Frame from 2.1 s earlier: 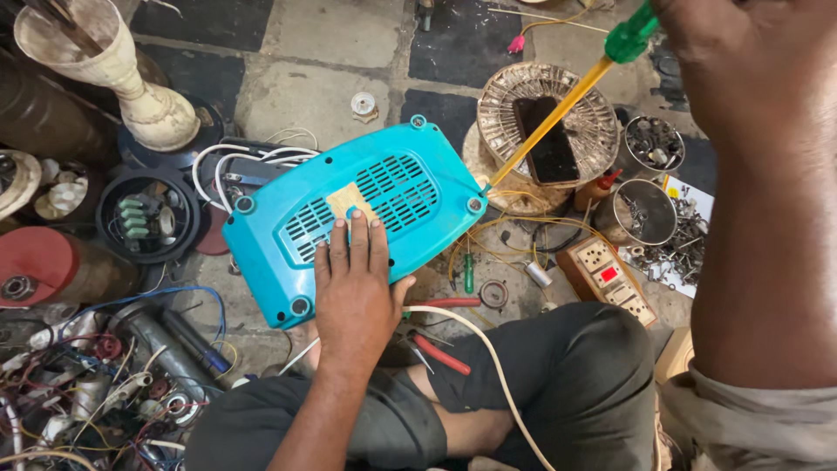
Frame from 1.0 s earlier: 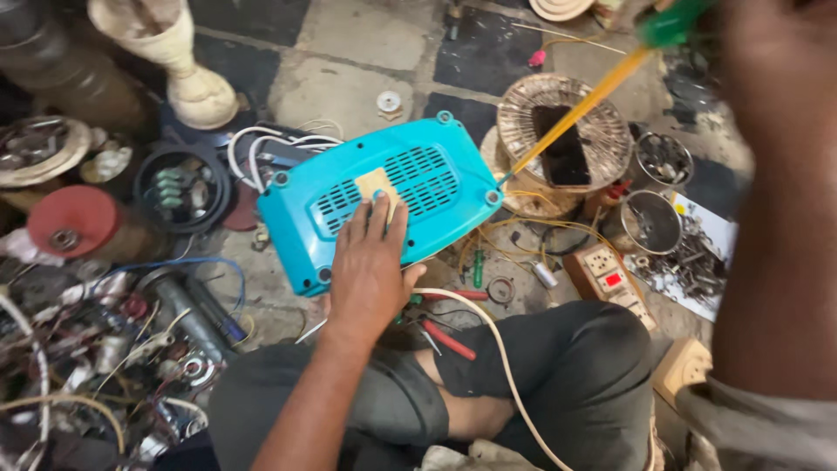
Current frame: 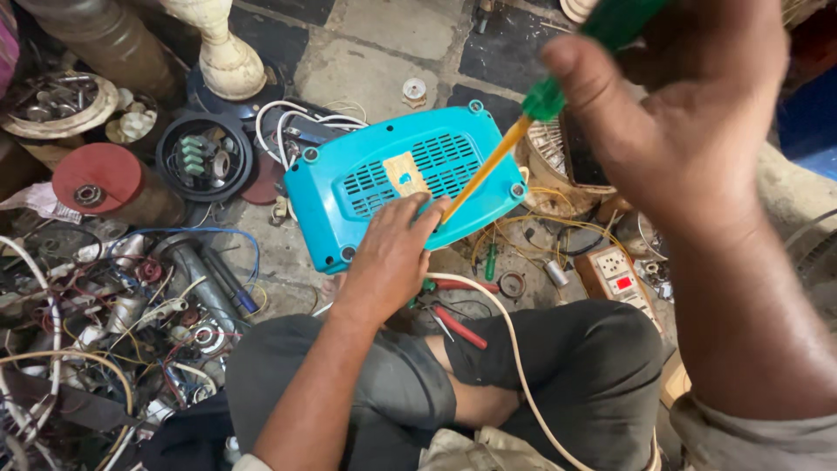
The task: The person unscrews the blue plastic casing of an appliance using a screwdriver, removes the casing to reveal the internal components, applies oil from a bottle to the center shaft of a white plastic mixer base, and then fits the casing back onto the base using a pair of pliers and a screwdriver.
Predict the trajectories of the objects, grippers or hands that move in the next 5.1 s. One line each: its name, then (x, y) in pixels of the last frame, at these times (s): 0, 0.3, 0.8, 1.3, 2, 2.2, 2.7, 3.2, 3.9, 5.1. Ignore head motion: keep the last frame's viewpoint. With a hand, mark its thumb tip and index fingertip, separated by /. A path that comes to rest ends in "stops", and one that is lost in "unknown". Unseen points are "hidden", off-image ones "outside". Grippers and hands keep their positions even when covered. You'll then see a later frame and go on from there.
turquoise and white mixer base: (405, 183) (403, 179) (403, 184) (402, 183) (405, 183) (404, 182) (406, 183) (411, 182) (419, 155) (433, 161)
long yellow screwdriver with green handle: (526, 123) (527, 125) (520, 132) (520, 126) (531, 117) (523, 123) (519, 148) (521, 129) (506, 89) (779, 244)
left hand: (425, 253)/(445, 196) (301, 202)/(272, 212) (328, 214)/(314, 208) (331, 214)/(315, 207) (336, 216)/(315, 211) (336, 217)/(315, 207) (342, 217)/(315, 209) (343, 217)/(320, 208) (333, 155)/(316, 144) (278, 238)/(271, 220)
right hand: (590, 83)/(646, 8) (616, 76)/(660, 22) (599, 59)/(605, 10) (592, 58)/outside (611, 66)/outside (604, 64)/outside (565, 97)/outside (613, 103)/(628, 53) (577, 47)/(573, 43) (827, 212)/(776, 210)

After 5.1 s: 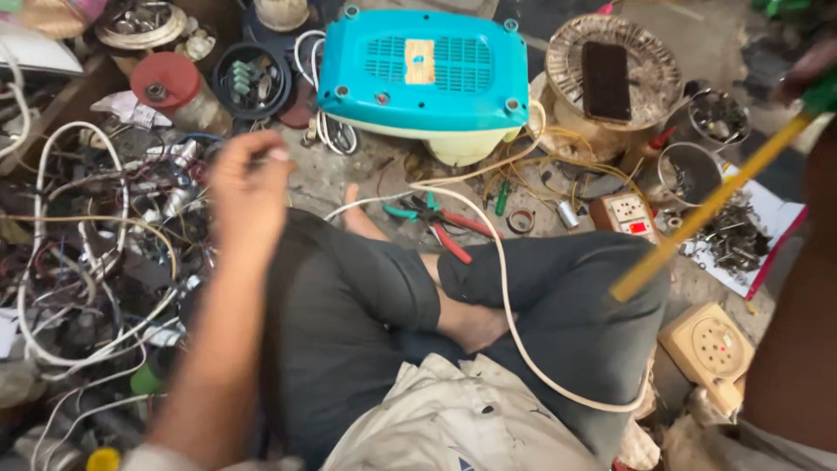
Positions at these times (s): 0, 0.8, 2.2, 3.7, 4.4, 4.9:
turquoise and white mixer base: (422, 79) (422, 79) (422, 79) (487, 56) (449, 74) (450, 64)
long yellow screwdriver with green handle: (765, 154) (636, 314) (595, 182) (719, 172) (703, 148) (706, 143)
teal-handled needle-nose pliers: (426, 215) (439, 250) (424, 306) (449, 320) stops
left hand: (281, 154)/(275, 137) (411, 246)/(420, 241) (419, 247)/(419, 245) (503, 136)/(509, 121) (478, 176)/(488, 154) (479, 165)/(489, 144)
right hand: (816, 113)/(766, 119) (652, 253)/(638, 234) (576, 87)/(569, 94) (780, 106)/(767, 107) (789, 99)/(771, 105) (796, 98)/(778, 101)

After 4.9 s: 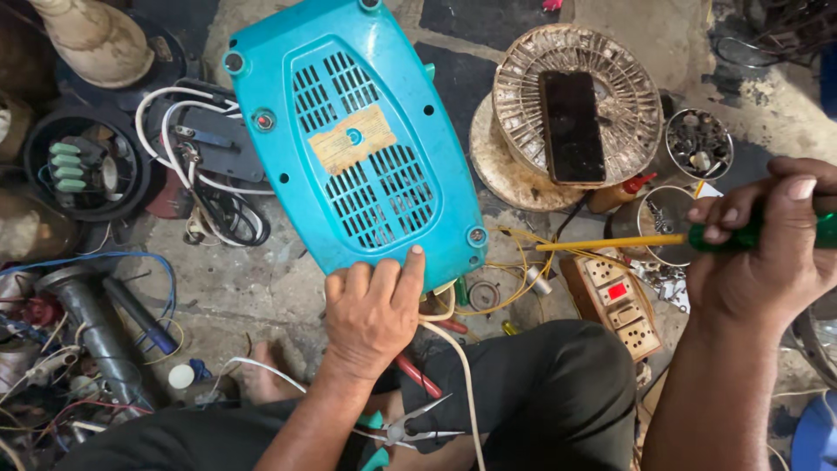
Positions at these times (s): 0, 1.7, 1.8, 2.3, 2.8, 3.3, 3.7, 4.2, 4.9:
turquoise and white mixer base: (356, 147) (399, 183) (401, 183) (407, 169) (407, 169) (396, 149) (392, 147) stops
long yellow screwdriver with green handle: (683, 239) hidden hidden (780, 324) outside (823, 182) (768, 140) (758, 132) (743, 124)
left hand: (409, 273)/(418, 248) (449, 268)/(473, 270) (452, 268)/(470, 272) (449, 261)/(468, 272) (462, 254)/(444, 221) (446, 271)/(414, 183) stops

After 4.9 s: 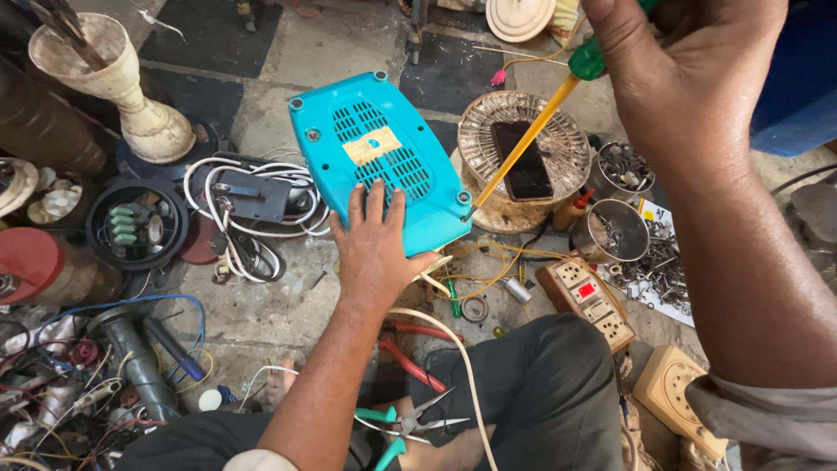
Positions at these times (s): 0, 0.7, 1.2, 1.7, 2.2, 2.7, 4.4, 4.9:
long yellow screwdriver with green handle: (565, 88) (562, 81) (563, 87) (570, 88) (557, 86) (563, 94) (547, 95) (555, 91)
right hand: (608, 21)/(621, 2) (602, 8)/outside (607, 12)/outside (652, 13)/outside (612, 8)/outside (608, 3)/outside (611, 22)/(612, 34) (604, 14)/(610, 14)

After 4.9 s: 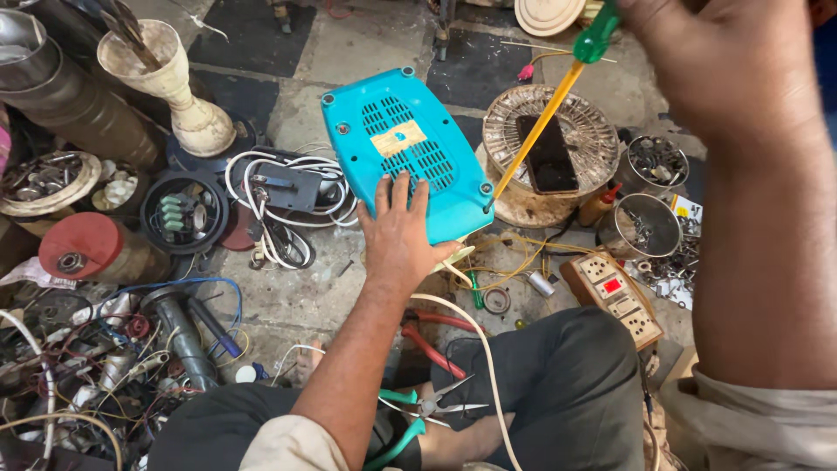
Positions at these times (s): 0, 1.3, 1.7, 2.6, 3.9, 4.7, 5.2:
turquoise and white mixer base: (405, 157) (407, 155) (410, 156) (409, 158) (477, 242) (473, 238) (468, 235)
long yellow screwdriver with green handle: (573, 75) (560, 89) (569, 76) (588, 100) (634, 238) (634, 229) outside
left hand: (454, 251)/(421, 182) (454, 249)/(421, 181) (457, 250)/(423, 180) (457, 252)/(422, 184) (409, 311)/(382, 277) (461, 204)/(429, 165) (459, 201)/(427, 163)
right hand: outside outside outside outside (548, 205)/(555, 132) (612, 133)/(626, 92) outside

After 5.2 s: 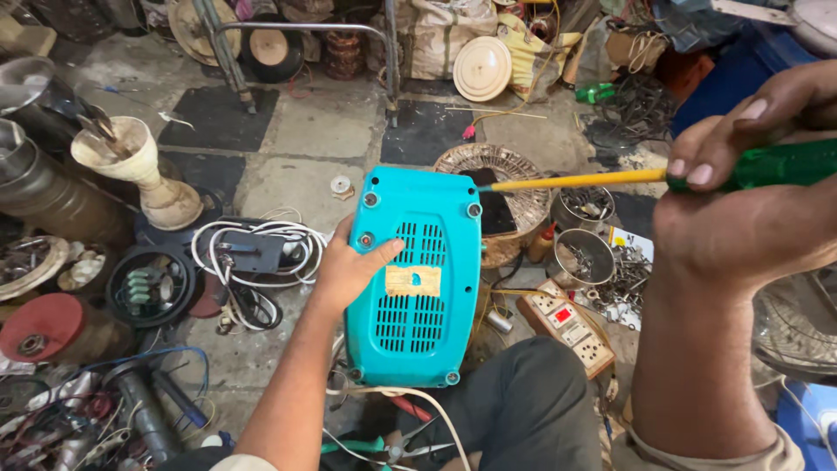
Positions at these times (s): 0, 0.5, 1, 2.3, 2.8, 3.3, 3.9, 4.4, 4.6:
turquoise and white mixer base: (413, 277) (417, 273) (416, 267) (399, 265) (398, 263) (401, 263) stops
long yellow screwdriver with green handle: (654, 175) (561, 192) (580, 168) (538, 116) (514, 142) (432, 170) (386, 202) (382, 178) (330, 177)
left hand: (400, 247)/(372, 216) (402, 244)/(374, 211) (398, 246)/(367, 213) (378, 235)/(356, 212) (377, 234)/(353, 213) (380, 233)/(347, 213) (382, 233)/(345, 213) (386, 233)/(350, 212) (385, 234)/(351, 215)
right hand: outside/(731, 147) (729, 176)/(643, 151) (589, 153)/(592, 150) (586, 123)/(656, 37) (557, 142)/(624, 94) (463, 184)/(496, 149) (449, 203)/(486, 158) (439, 189)/(454, 125) (372, 180)/(362, 123)

